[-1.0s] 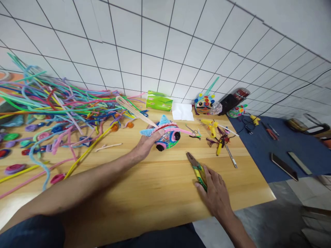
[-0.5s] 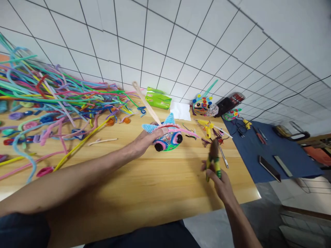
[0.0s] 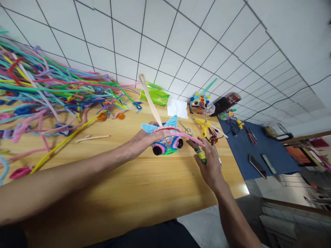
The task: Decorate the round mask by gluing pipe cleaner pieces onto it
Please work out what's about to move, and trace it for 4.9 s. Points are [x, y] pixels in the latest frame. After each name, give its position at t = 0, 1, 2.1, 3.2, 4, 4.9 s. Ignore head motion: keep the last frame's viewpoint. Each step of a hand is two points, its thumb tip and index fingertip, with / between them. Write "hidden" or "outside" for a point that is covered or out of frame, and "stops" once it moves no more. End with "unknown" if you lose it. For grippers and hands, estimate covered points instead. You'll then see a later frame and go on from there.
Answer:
colorful round mask with blue ears: [167, 141] [168, 146] [168, 147] [168, 147] [165, 144] [165, 143]
pliers with green and yellow handles: [198, 149] [191, 147] [188, 145] stops
pink pipe cleaner piece: [191, 138] [195, 150] [196, 152] [195, 148] [190, 136] [189, 136]
left hand: [171, 132]/[171, 132] [174, 140]/[172, 136] [174, 141]/[170, 139] [173, 142]/[170, 139] [170, 136]/[168, 137] [169, 136]/[167, 134]
right hand: [196, 155]/[201, 140] [193, 150]/[201, 134] [190, 148]/[197, 133] [189, 145]/[192, 133] [184, 146]/[182, 144] [188, 142]/[184, 134]

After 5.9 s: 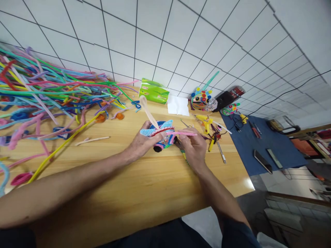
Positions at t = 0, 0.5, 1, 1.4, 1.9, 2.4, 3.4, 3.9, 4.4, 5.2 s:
pink pipe cleaner piece: [186, 134] [178, 131] [184, 129] [187, 132] [189, 129] hidden hidden hidden hidden hidden
left hand: [167, 132]/[162, 125] [166, 133]/[161, 127] [166, 135]/[161, 125] [166, 137]/[160, 125] [165, 132]/[159, 125] [168, 130]/[167, 134] [160, 125]/[158, 122] [162, 149]/[167, 138] [157, 147]/[163, 137] [158, 146]/[164, 139]
right hand: [180, 136]/[177, 131] [176, 132]/[176, 135] [179, 131]/[181, 133] [184, 130]/[187, 132] [185, 129]/[184, 129] [173, 139]/[168, 140] [175, 138]/[167, 139] [170, 138]/[166, 139] stops

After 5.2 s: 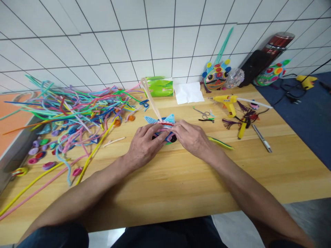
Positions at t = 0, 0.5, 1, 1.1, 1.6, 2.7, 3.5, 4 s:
left hand: [164, 140]/[169, 131] [164, 139]/[167, 128] [164, 140]/[165, 128] [164, 140]/[165, 128] [163, 140]/[167, 128] [165, 142]/[168, 132] [166, 142]/[167, 131] [158, 137]/[160, 133]
right hand: [175, 131]/[171, 133] [175, 133]/[168, 130] [173, 136]/[165, 129] [172, 136]/[165, 130] [172, 135]/[167, 128] [175, 130]/[176, 133] [172, 135]/[166, 132] [171, 136]/[166, 131]

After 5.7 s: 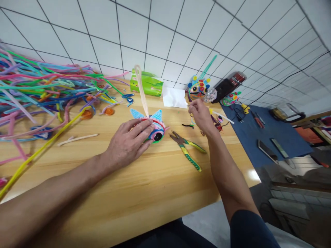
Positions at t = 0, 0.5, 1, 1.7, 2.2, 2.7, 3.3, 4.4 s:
small metal scissors: [190, 102] [168, 128] [167, 128] stops
right hand: [190, 108]/[189, 109] [167, 129]/[165, 131] [167, 130]/[165, 132] [166, 130]/[165, 133] stops

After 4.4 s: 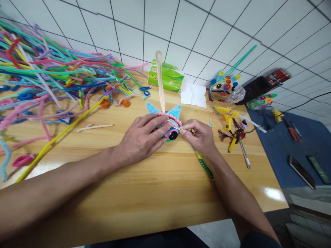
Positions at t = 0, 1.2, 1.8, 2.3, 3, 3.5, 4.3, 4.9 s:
small metal scissors: [182, 129] [183, 128] [182, 128] [181, 129] [192, 120] [193, 112] stops
yellow hot glue gun: [227, 114] [227, 114] [227, 114] [227, 114] [227, 114] [227, 114] [234, 111] [207, 115]
left hand: [164, 138]/[171, 127] [165, 139]/[171, 127] [164, 138]/[172, 128] [164, 138]/[171, 128] [163, 138]/[171, 128] [164, 140]/[170, 126] [164, 140]/[167, 125] [165, 141]/[166, 122]
right hand: [180, 130]/[179, 132] [180, 129]/[180, 131] [180, 131]/[180, 133] [180, 131]/[180, 133] [192, 122]/[191, 124] [203, 114]/[200, 115] [227, 114]/[226, 116] [194, 121]/[201, 124]

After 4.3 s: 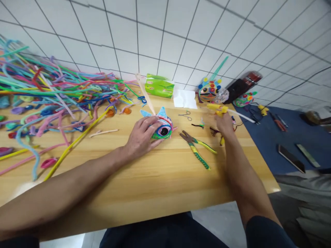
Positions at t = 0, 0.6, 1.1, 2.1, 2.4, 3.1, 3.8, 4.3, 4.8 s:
yellow hot glue gun: [219, 110] [194, 113] [192, 116] stops
right hand: [214, 112]/[214, 115] [186, 120]/[191, 121] [187, 121]/[191, 123] [191, 123]/[190, 121] [192, 123]/[191, 122] [191, 123]/[190, 119] [190, 123]/[189, 119] [190, 122]/[188, 116] [190, 123]/[190, 119]

